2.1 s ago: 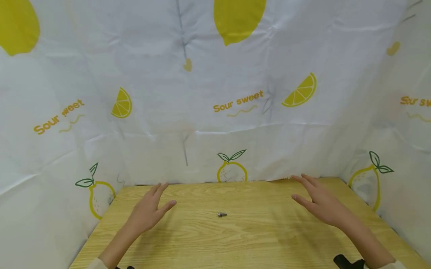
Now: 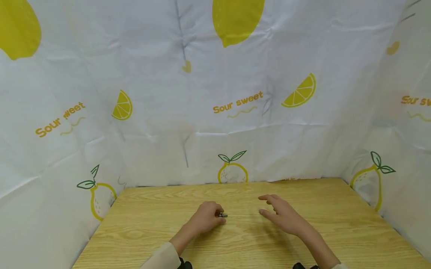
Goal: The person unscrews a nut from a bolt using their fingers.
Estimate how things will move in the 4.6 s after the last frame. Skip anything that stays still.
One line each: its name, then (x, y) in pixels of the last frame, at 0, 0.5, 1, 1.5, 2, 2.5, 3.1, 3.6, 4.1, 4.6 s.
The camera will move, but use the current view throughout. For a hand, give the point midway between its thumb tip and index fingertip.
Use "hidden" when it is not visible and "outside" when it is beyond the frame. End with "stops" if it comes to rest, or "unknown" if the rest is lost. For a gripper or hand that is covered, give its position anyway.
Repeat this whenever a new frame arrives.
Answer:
silver metal bolt: (224, 216) (227, 214) (236, 205) (235, 199) (233, 198) (234, 201) (237, 197) (236, 198) (233, 200) (231, 200)
small silver nut: (222, 215) (227, 211) (234, 206) (233, 199) hidden hidden (235, 198) (235, 198) (234, 199) hidden
left hand: (230, 219) (233, 218) (240, 208) (237, 201) (240, 201) (242, 204) (239, 203) stops
right hand: (263, 205) (258, 203) (243, 197) (241, 195) (238, 202) stops

